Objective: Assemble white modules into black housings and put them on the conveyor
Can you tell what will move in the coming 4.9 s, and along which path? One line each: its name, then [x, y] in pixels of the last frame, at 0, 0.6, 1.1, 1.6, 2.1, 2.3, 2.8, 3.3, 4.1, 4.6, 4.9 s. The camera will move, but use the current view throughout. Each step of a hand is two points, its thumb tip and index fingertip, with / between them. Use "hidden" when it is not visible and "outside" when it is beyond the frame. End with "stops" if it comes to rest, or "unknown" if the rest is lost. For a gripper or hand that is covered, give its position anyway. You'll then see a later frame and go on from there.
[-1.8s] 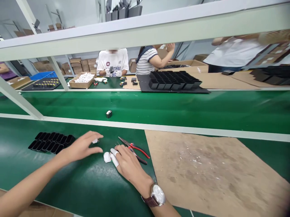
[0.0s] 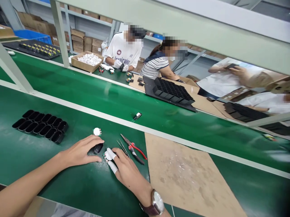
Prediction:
white module: [108, 156] [108, 154] [113, 149] [108, 150] [108, 151] [108, 151] [109, 151] [107, 151] [104, 151] stops
black housing: [97, 148] [98, 148] [100, 147] [100, 148] [101, 150] [101, 150] [103, 149] [102, 151] stops
left hand: [99, 158]/[104, 142] [97, 158]/[104, 138] [98, 151]/[104, 135] [98, 150]/[106, 136] [99, 152]/[107, 138] [100, 152]/[109, 138] [100, 152]/[109, 138] [101, 157]/[107, 141] [99, 156]/[106, 138] [99, 156]/[106, 140] [101, 158]/[106, 140]
right hand: [113, 162]/[106, 152] [114, 157]/[109, 144] [118, 154]/[115, 143] [114, 156]/[114, 144] [113, 155]/[112, 143] [113, 156]/[111, 144] [114, 156]/[112, 143] [113, 157]/[109, 154] [107, 157]/[101, 150] [111, 157]/[109, 145] [125, 158]/[123, 150]

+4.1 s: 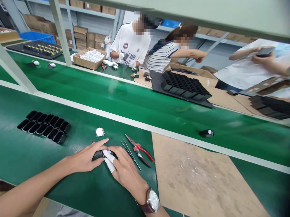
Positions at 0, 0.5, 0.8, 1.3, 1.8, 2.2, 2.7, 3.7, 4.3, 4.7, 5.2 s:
black housing: [100, 155] [100, 156] [100, 157] [99, 159] [97, 157] [97, 155] [98, 157] [97, 157] [99, 158] [99, 157] [106, 156]
metal tweezers: [130, 155] [130, 155] [126, 149] [116, 158] [114, 155] [113, 155] [115, 157] [122, 157] [113, 156] [124, 158] hidden
left hand: [101, 158]/[108, 139] [101, 158]/[109, 141] [103, 160]/[109, 141] [104, 159]/[109, 140] [104, 159]/[108, 140] [103, 159]/[109, 140] [104, 159]/[109, 141] [103, 160]/[109, 149] [104, 161]/[109, 156] [103, 161]/[106, 152] [103, 159]/[103, 161]
right hand: [110, 160]/[103, 152] [114, 160]/[111, 147] [129, 161]/[127, 152] [125, 164]/[119, 158] [125, 164]/[117, 165] [121, 161]/[114, 163] [128, 163]/[121, 162] [132, 163]/[124, 159] [124, 163]/[120, 167] [134, 165]/[127, 158] [114, 158]/[110, 151]

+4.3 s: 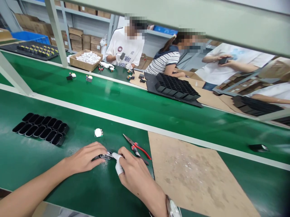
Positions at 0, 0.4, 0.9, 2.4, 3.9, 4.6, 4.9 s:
white module: [106, 156] [106, 155] [108, 154] [120, 120] [123, 107] stops
black housing: [101, 157] [102, 156] [105, 155] [119, 122] [122, 109] stops
black housing: hidden hidden hidden hidden [85, 145] [93, 150] [88, 141]
metal tweezers: [113, 155] [123, 156] hidden [133, 157] stops
left hand: [104, 160]/[109, 156] [103, 161]/[106, 152] [103, 159]/[104, 161] [104, 121]/[102, 122] [83, 151]/[81, 154] [97, 155]/[96, 153] [90, 146]/[93, 137]
right hand: [124, 161]/[120, 166] [133, 163]/[126, 157] [114, 157]/[110, 150] [116, 164]/[110, 162] [124, 152]/[120, 147] [130, 155]/[124, 145] [112, 148]/[111, 138]

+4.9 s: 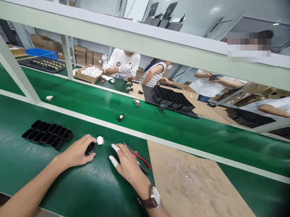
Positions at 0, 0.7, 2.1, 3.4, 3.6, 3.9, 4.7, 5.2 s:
white module: [100, 140] [107, 153] [103, 163] [108, 161] [107, 161] [108, 161] [110, 158] [109, 158]
black housing: [90, 149] [93, 150] [96, 152] [94, 152] [95, 152] [95, 153] [99, 158] [100, 158]
left hand: [92, 153]/[95, 144] [95, 153]/[99, 142] [86, 113]/[83, 105] [99, 148]/[101, 140] [98, 161]/[102, 143] [95, 166]/[102, 142] [104, 163]/[108, 140] [104, 163]/[109, 141]
right hand: [113, 155]/[112, 145] [104, 155]/[108, 154] [104, 172]/[104, 162] [108, 169]/[109, 150] [110, 165]/[107, 154] [111, 165]/[109, 151] [115, 165]/[116, 151] [114, 164]/[115, 151]

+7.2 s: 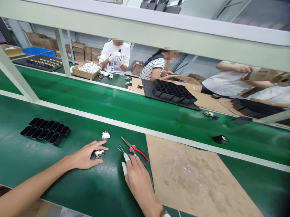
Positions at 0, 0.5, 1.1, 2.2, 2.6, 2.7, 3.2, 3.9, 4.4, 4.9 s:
white module: [99, 153] [99, 153] [96, 148] [94, 150] [93, 149] [94, 149] [95, 149] [102, 147] [107, 130] [113, 125]
black housing: [97, 155] [94, 154] [91, 150] [88, 150] [88, 150] [88, 150] [90, 150] [99, 146] [105, 134] [114, 128]
metal tweezers: [121, 150] [108, 156] [108, 153] [106, 154] [108, 153] [107, 153] [118, 154] [117, 150] [116, 147] [116, 147]
left hand: [101, 161]/[108, 145] [98, 161]/[107, 151] [98, 160]/[106, 152] [100, 159]/[105, 154] [99, 159]/[106, 154] [99, 159]/[105, 154] [98, 159]/[106, 153] [100, 159]/[102, 162] [94, 134]/[93, 135] [99, 127]/[96, 120]
right hand: [128, 161]/[124, 154] [119, 165]/[113, 167] [118, 159]/[110, 155] [116, 157]/[109, 156] [117, 156]/[111, 156] [117, 157]/[111, 156] [128, 160]/[121, 154] [110, 158]/[109, 149] [121, 156]/[114, 151] [123, 151]/[118, 146]

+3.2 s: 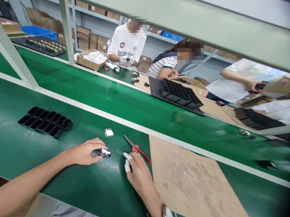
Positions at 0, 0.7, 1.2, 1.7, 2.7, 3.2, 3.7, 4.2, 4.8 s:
white module: [106, 153] [114, 151] [124, 134] [128, 127] [119, 107] stops
white module: [109, 133] [109, 133] [109, 133] [109, 133] [109, 133] [106, 144] [109, 149] [109, 151] [112, 149]
black housing: [99, 153] [110, 150] [122, 138] [129, 130] [118, 109] stops
black housing: [67, 125] [67, 125] [67, 125] [67, 125] [67, 124] [95, 138] [97, 148] stops
metal tweezers: [121, 153] [122, 150] [122, 147] stops
left hand: [101, 157]/[109, 151] [103, 157]/[104, 160] [98, 131]/[97, 131] [103, 123]/[101, 116] [72, 130]/[66, 131] [98, 145]/[96, 147] [102, 155]/[99, 154] [102, 156]/[104, 148] [101, 157]/[106, 139]
right hand: [131, 160]/[125, 153] [114, 157]/[114, 148] [124, 155]/[117, 150] [126, 150]/[122, 145] [115, 147]/[115, 141] [109, 148]/[107, 143] [112, 156]/[108, 148] [110, 157]/[113, 140] [116, 154]/[115, 143]

